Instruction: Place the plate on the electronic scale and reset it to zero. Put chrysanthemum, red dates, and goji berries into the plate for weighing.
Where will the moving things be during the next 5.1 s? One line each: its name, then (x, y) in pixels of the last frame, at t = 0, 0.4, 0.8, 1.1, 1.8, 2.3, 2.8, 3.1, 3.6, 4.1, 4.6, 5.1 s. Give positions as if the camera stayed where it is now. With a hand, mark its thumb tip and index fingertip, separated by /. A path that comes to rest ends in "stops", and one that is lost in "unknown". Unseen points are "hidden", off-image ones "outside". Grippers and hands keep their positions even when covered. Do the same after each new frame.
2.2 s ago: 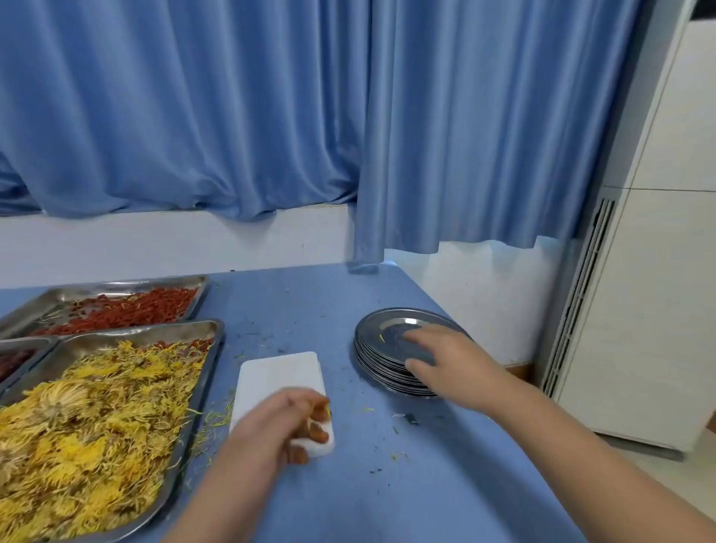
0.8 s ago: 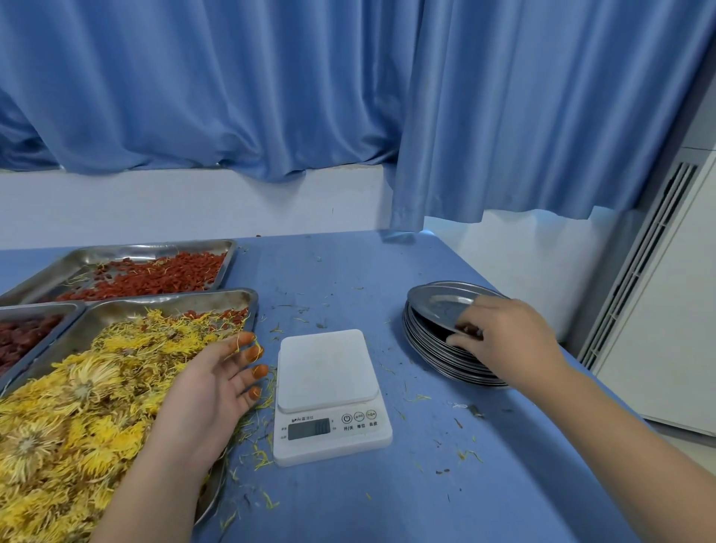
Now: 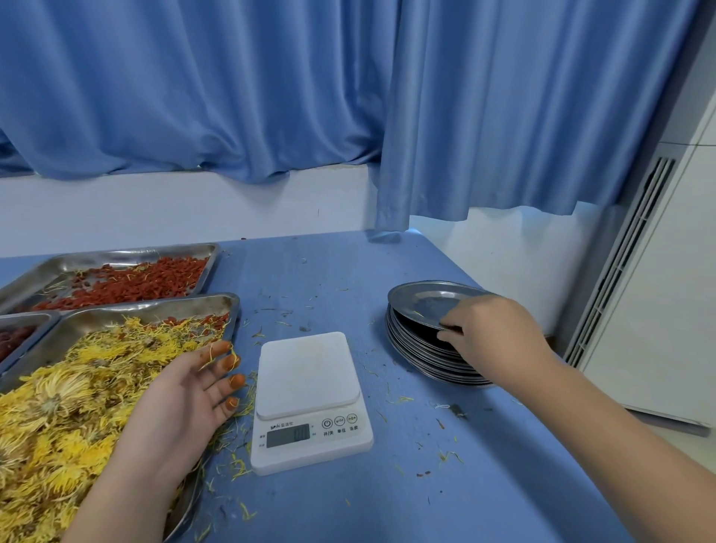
round metal plate: (444, 307) (446, 309) (343, 326) (313, 358) (305, 361) stops
left hand: (209, 350)/(232, 342) (213, 349)/(234, 343) (179, 345)/(194, 338) (175, 346)/(192, 338) (179, 347)/(193, 340) (183, 346)/(200, 341) (187, 344)/(203, 338) (189, 344)/(203, 340) (217, 349)/(230, 341) (94, 352)/(94, 344) (88, 384)/(89, 362) (116, 304)/(137, 314)
right hand: (436, 322)/(445, 330) (443, 338)/(447, 332) (374, 343)/(368, 353) (341, 370)/(336, 385) (337, 435)/(358, 432) (338, 446)/(354, 425) (336, 449)/(358, 427) (337, 437)/(352, 421) (325, 393)/(362, 419) (303, 384)/(335, 403) (319, 373)/(353, 395) (318, 370)/(355, 391)

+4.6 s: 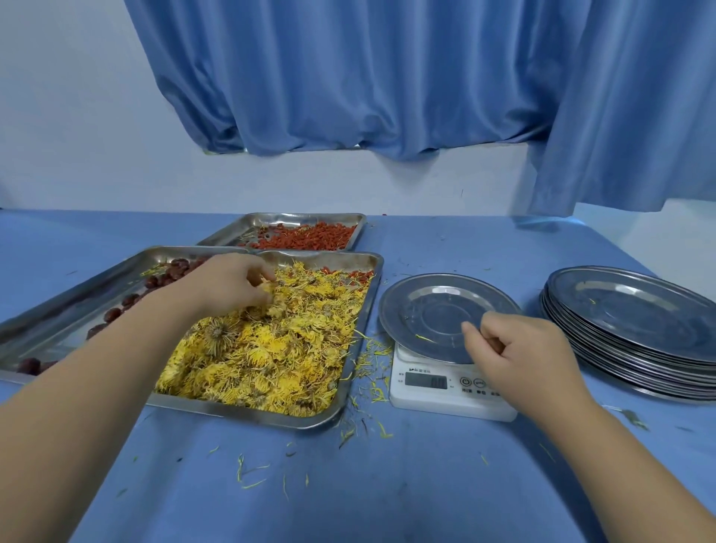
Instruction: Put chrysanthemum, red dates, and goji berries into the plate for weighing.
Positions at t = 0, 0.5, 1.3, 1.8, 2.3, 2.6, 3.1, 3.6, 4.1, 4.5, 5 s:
dried yellow chrysanthemum flower: hidden (298, 256) (433, 309) stops
dried red date: hidden hidden hidden hidden hidden hidden (211, 271) (389, 299) (432, 324) stops
left hand: (275, 296)/(276, 280) (308, 229)/(318, 243) (439, 274)/(446, 275) (315, 256)/(326, 257) (167, 268)/(176, 273) (166, 315)/(182, 311) (212, 255)/(227, 254) (401, 291)/(411, 290) (422, 287)/(420, 292) (333, 227)/(335, 234) (321, 223)/(320, 228)
right hand: (465, 328)/(508, 352) (466, 325)/(511, 348) (473, 317)/(518, 343) (378, 330)/(389, 350) (321, 335)/(320, 330) (319, 334)/(317, 337) (370, 302)/(358, 312) (492, 270)/(476, 271) (469, 275)/(456, 280) (409, 234)/(407, 248) (418, 227)/(418, 236)

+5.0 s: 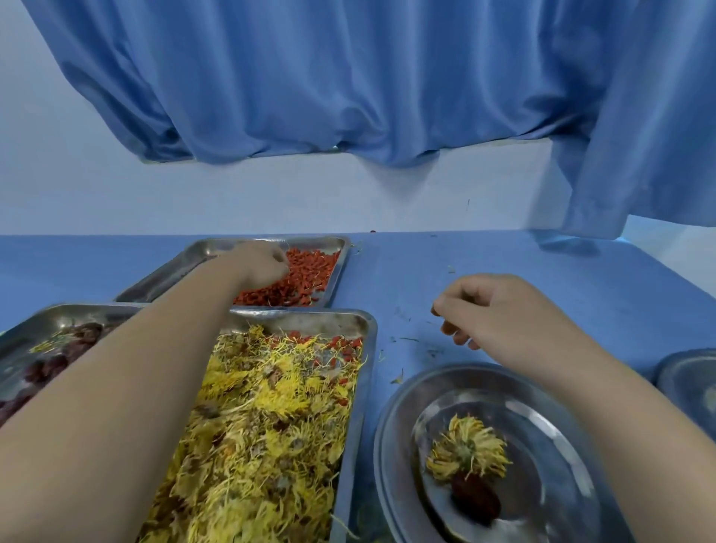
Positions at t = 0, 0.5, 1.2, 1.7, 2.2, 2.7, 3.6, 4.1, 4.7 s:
pinch of red goji berries: hidden hidden hidden hidden hidden (372, 271) (556, 494) stops
left hand: (286, 266)/(287, 270) (276, 301)/(281, 288) (289, 277)/(294, 259) (280, 278)/(291, 276) (272, 276)/(292, 278) (376, 283)/(393, 276) (546, 431)/(614, 425) (527, 422)/(575, 400) (576, 449)/(598, 423)
right hand: (433, 298)/(434, 312) (434, 297)/(435, 314) (447, 280)/(444, 299) (447, 283)/(446, 304) (446, 291)/(448, 310) (515, 242)/(511, 262) outside outside outside

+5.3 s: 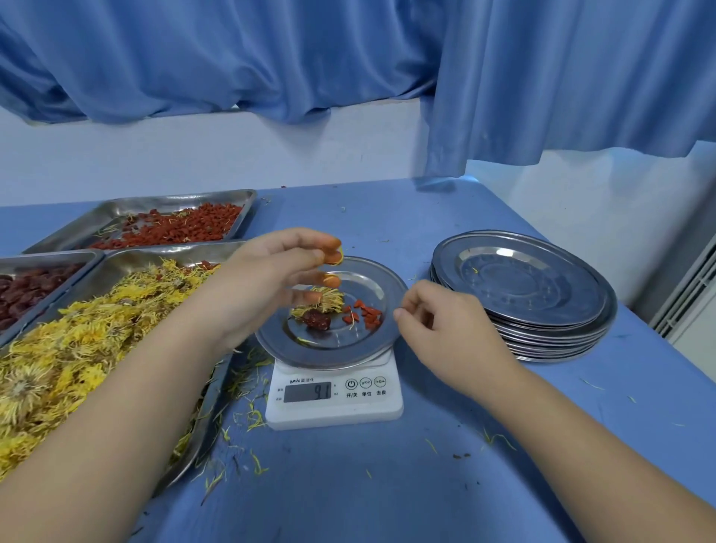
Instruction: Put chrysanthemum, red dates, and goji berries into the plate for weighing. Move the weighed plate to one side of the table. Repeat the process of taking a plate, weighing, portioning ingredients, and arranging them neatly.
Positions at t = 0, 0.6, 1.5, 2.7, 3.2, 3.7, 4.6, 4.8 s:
round metal plate: (332, 311) (335, 312) (309, 216) (287, 195) stops
round metal plate: (518, 279) (518, 279) (518, 279) (518, 279) (518, 279) (518, 279) (501, 254) (445, 251)
dried yellow chrysanthemum flower: (319, 301) (319, 301) (292, 214) (284, 194) stops
dried red date: (317, 320) (317, 320) (286, 227) (274, 200) stops
pinch of red goji berries: (364, 315) (364, 315) (326, 223) (299, 199) stops
left hand: (321, 255)/(340, 249) (241, 250)/(257, 245) (141, 235)/(181, 215) (83, 249)/(149, 215) (128, 239)/(171, 212) (214, 240)/(239, 241) (228, 257)/(253, 256) (227, 254)/(252, 253)
right hand: (396, 310)/(403, 322) (396, 315)/(406, 318) (349, 227)/(348, 222) (296, 198)/(291, 197) (272, 190)/(267, 189) (420, 229)/(418, 220) (506, 272)/(491, 264) (455, 285)/(439, 285)

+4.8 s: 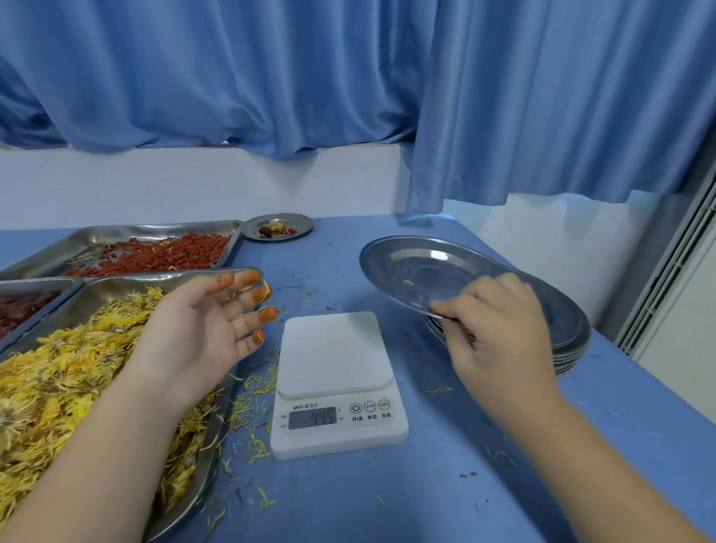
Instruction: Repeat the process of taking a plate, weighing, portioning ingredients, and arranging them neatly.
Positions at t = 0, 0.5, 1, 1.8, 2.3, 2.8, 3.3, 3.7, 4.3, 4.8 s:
round metal plate: (439, 278) (336, 334) stops
loose yellow chrysanthemum clump: hidden hidden hidden hidden hidden hidden (159, 348) (158, 310) (326, 309) (329, 323)
left hand: (236, 278)/(261, 277) (222, 276)/(239, 273) (223, 276)/(240, 276) (228, 277)/(248, 278) (233, 272)/(262, 273) (137, 318)/(153, 314) (169, 363)/(181, 345) (146, 297)/(163, 313) (329, 317)/(334, 295) (317, 283)/(328, 283)
right hand: (454, 307)/(440, 307) (378, 367)/(359, 370) (380, 422)/(387, 403) (367, 428)/(381, 413) (366, 397)/(390, 414) (339, 362)/(388, 383) (354, 372)/(407, 394) (346, 379)/(405, 402) (365, 352)/(420, 377) (356, 363)/(410, 386)

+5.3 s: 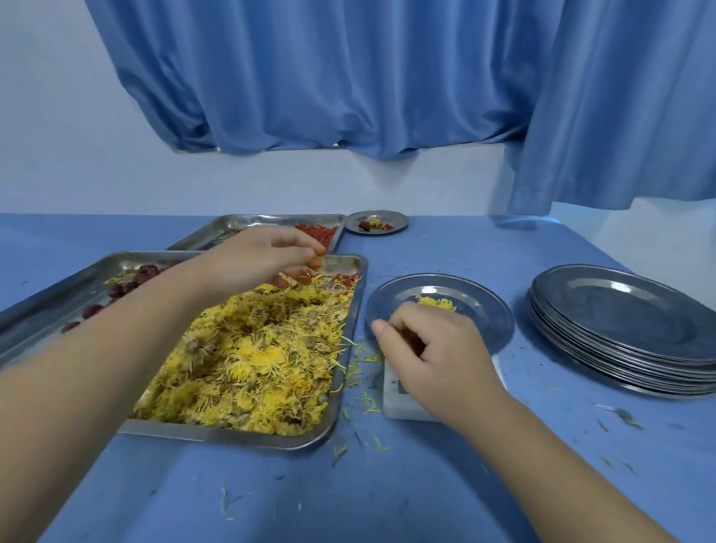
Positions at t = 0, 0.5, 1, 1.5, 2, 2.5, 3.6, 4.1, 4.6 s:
dried red date: hidden hidden hidden (162, 274) (359, 287) (418, 324) stops
left hand: (316, 252)/(329, 254) (149, 275)/(159, 277) (120, 320)/(145, 309) (165, 256)/(171, 270) (370, 270)/(374, 282) (415, 294)/(419, 291) (305, 247)/(309, 247) (306, 250)/(313, 250) (298, 231)/(313, 236)
right hand: (379, 320)/(408, 349) (321, 357)/(322, 359) (326, 357)/(326, 367) (343, 340)/(339, 356) (479, 271)/(461, 288) (466, 273)/(451, 294) (408, 223)/(405, 237) stops

